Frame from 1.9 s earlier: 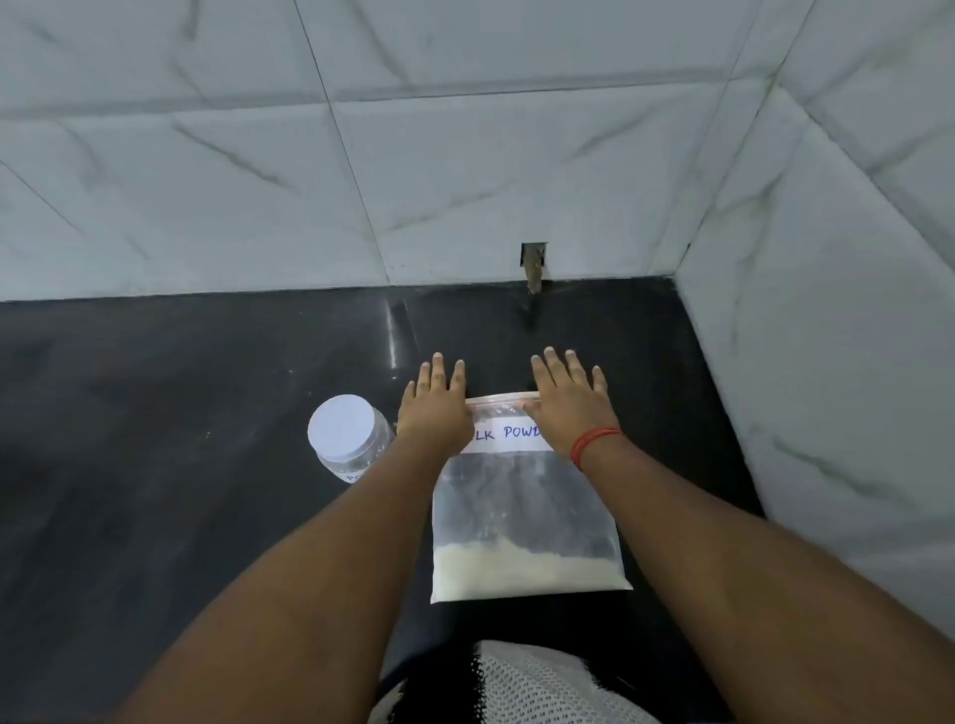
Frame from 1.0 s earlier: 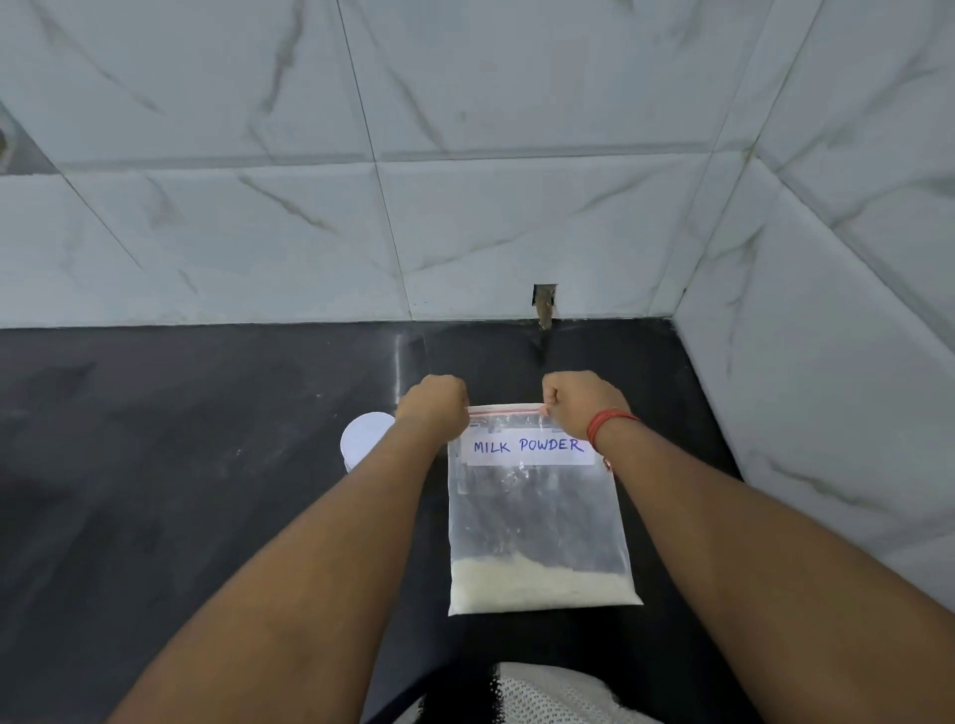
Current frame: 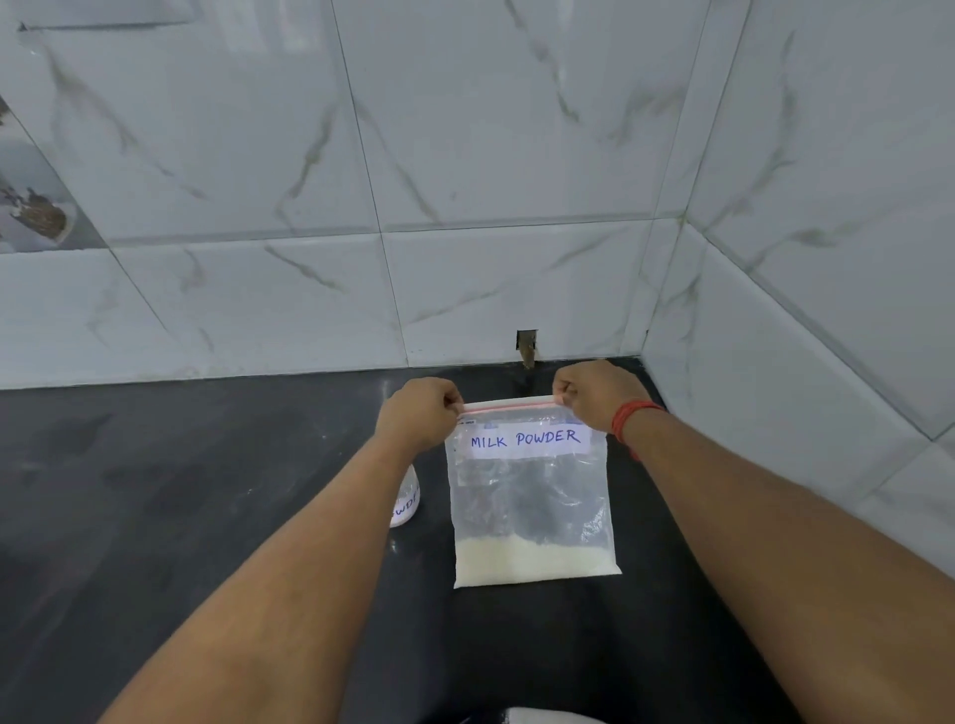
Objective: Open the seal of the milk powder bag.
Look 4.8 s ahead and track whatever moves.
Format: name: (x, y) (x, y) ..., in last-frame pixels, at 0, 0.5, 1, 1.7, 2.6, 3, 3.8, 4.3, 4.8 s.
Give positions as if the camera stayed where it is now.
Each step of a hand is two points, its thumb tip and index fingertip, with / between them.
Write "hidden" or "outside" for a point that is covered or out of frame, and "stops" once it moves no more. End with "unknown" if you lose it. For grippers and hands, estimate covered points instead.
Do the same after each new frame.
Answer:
milk powder zip bag: (530, 493) (527, 474) (526, 469) (527, 468) (498, 454) (510, 445) (522, 438) (525, 422) (522, 382)
left hand: (448, 405)/(460, 410) (442, 396)/(457, 400) (463, 384)/(454, 384) (451, 385)/(460, 383) (407, 378)/(415, 380) (436, 364)/(444, 370) (481, 353)/(469, 363) (470, 397)/(472, 360) (471, 398)/(474, 335)
right hand: (572, 391)/(560, 404) (605, 382)/(588, 388) (541, 381)/(531, 385) (480, 381)/(472, 386) (583, 377)/(574, 381) (550, 362)/(540, 365) (525, 363)/(520, 372) (550, 377)/(543, 375) (561, 356)/(566, 359)

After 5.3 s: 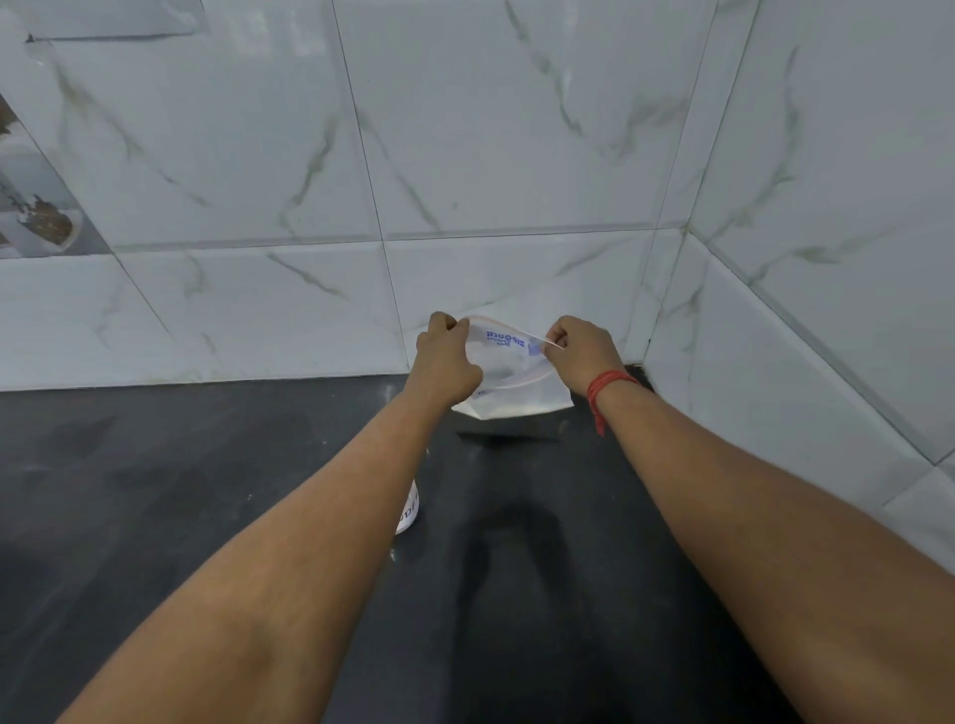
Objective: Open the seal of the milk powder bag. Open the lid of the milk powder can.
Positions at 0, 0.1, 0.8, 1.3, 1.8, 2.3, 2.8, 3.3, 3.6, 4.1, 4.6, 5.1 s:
milk powder zip bag: (512, 370) (507, 356) (515, 456) stops
small clear labelled jar: (409, 511) (409, 511) (409, 511) (409, 511) (344, 516) (338, 500) (406, 494) (442, 485) (441, 477) (441, 469) (440, 471) (430, 465)
white round jar lid: (375, 481) (375, 481) (375, 481) (375, 481) (288, 491) (280, 476) (368, 471) (430, 467) (432, 460) (433, 452) (428, 455) (411, 441)
left hand: (461, 369)/(463, 330) (459, 368)/(460, 320) (473, 497)/(477, 479) (390, 457)/(388, 432) (319, 492)/(312, 464) (374, 520)/(358, 467) (435, 522)/(420, 471) (462, 510)/(444, 466) (462, 502)/(445, 458) (462, 496)/(448, 456) (459, 501)/(442, 460) (451, 500)/(437, 462)
right hand: (546, 344)/(551, 349) (549, 350)/(551, 345) (578, 504)/(567, 486) (470, 477)/(464, 458) (367, 500)/(374, 458) (369, 475)/(385, 443) (421, 450)/(434, 473) (454, 444)/(456, 456) (464, 461)/(442, 421) (457, 431)/(459, 410) (463, 438)/(456, 400) (448, 421)/(442, 395)

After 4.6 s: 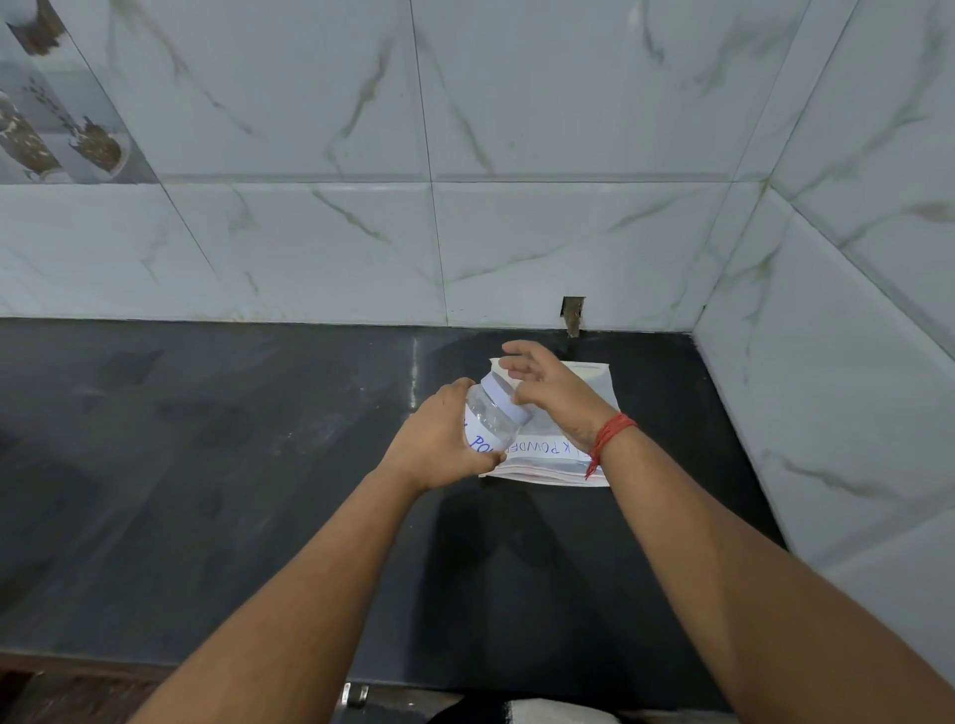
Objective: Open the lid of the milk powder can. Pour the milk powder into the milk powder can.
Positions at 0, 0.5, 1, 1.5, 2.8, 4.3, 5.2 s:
milk powder zip bag: (551, 425) (551, 425) (551, 425) (551, 425) (551, 425) (569, 391) (572, 427)
small clear labelled jar: (486, 422) (474, 416) (384, 428) (331, 448) (358, 474) stops
white round jar lid: (504, 397) (502, 380) (462, 427) (408, 451) (435, 478) stops
left hand: (501, 455)/(485, 413) (493, 453)/(480, 415) (423, 454)/(383, 402) (380, 483)/(351, 427) (505, 458)/(498, 405) (501, 359)/(512, 335) (590, 363)/(581, 364)
right hand: (509, 392)/(502, 353) (495, 373)/(490, 347) (459, 418)/(482, 405) (416, 474)/(444, 460) (556, 468)/(565, 447) (631, 352)/(633, 342) (608, 371)/(599, 363)

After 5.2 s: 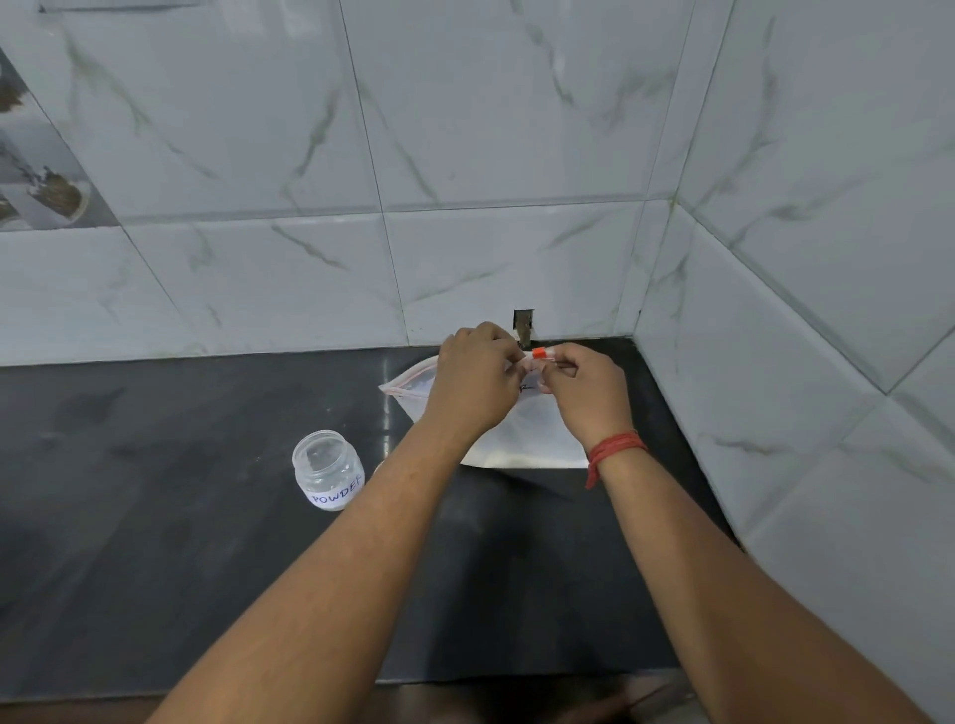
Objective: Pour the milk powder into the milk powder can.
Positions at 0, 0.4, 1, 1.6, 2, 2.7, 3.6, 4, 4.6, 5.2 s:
milk powder zip bag: (519, 418) (514, 415) (477, 384) (483, 399) (486, 397) (503, 375) (526, 349) (517, 358) (530, 355) (530, 355)
left hand: (527, 357)/(521, 360) (524, 339)/(521, 342) (398, 336)/(403, 345) (383, 377)/(391, 379) (392, 364)/(396, 367) (485, 299)/(490, 309) (440, 356)/(463, 344) (449, 306)/(458, 323) (461, 348)/(489, 316) (478, 328)/(489, 319)
right hand: (544, 364)/(537, 358) (578, 412)/(573, 426) (570, 356)/(568, 362) (560, 337)/(561, 348) (573, 340)/(580, 349) (574, 397)/(574, 392) (564, 397)/(534, 396) (563, 406)/(527, 405) (571, 400)/(546, 402) (571, 395)/(555, 388)

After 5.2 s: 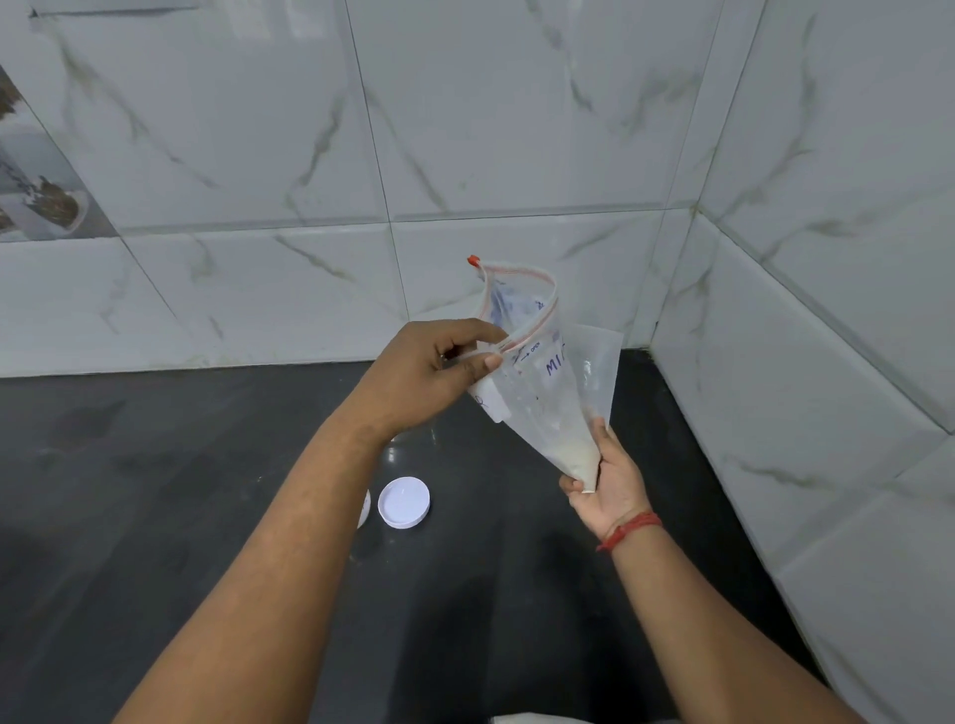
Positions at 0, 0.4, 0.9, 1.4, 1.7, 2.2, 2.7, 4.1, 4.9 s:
milk powder zip bag: (546, 376) (540, 382) (543, 386) (525, 382) (488, 384) (417, 388) (375, 390) (322, 403) (325, 403)
left hand: (494, 355)/(506, 345) (494, 353)/(496, 341) (487, 350)/(482, 360) (468, 347)/(476, 343) (416, 367)/(400, 319) (330, 413)/(326, 415) (310, 449)/(305, 457) (311, 464)/(308, 463) (311, 466)/(311, 464)
right hand: (590, 419)/(573, 410) (588, 422)/(570, 413) (600, 419)/(583, 408) (581, 418)/(564, 408) (558, 404)/(541, 398) (499, 381)/(482, 379) (433, 354)/(413, 362) (343, 350)/(339, 321) (367, 368)/(353, 360)

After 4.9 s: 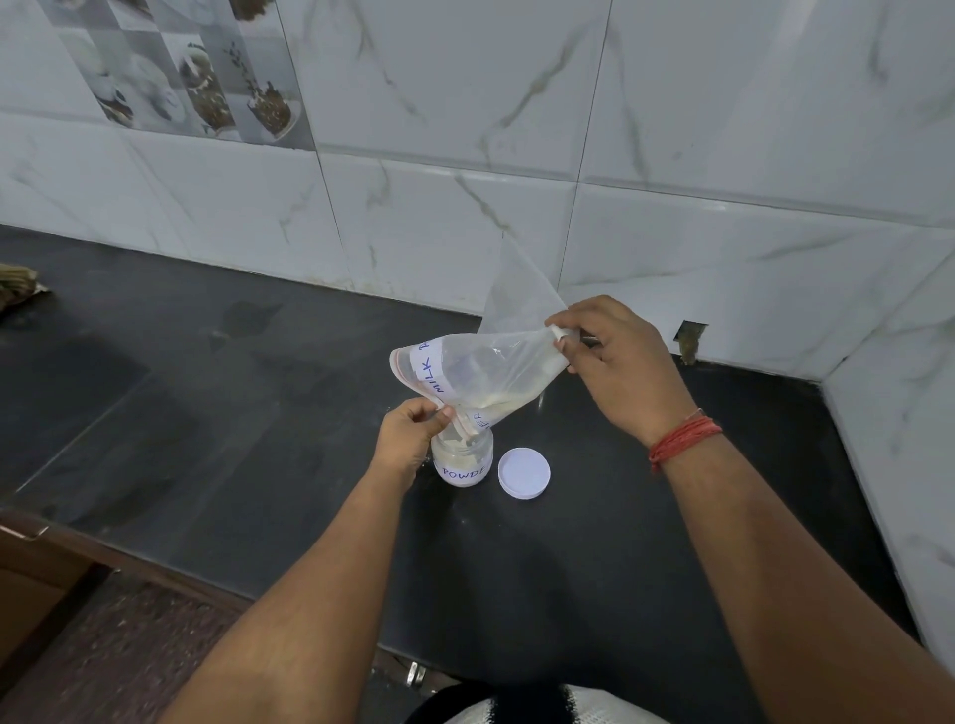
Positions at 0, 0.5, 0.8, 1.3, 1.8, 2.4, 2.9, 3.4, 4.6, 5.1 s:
milk powder zip bag: (489, 358) (490, 358) (489, 359) (503, 365) (531, 375) (525, 372) (496, 363) (487, 360) stops
right hand: (562, 337)/(547, 325) (571, 333)/(551, 332) (557, 325)/(542, 323) (595, 341)/(570, 351) (602, 322)/(600, 344) (609, 317)/(608, 302) (581, 358)/(558, 351) (574, 376)/(544, 313) (541, 349)/(537, 329) (540, 318)/(552, 334)

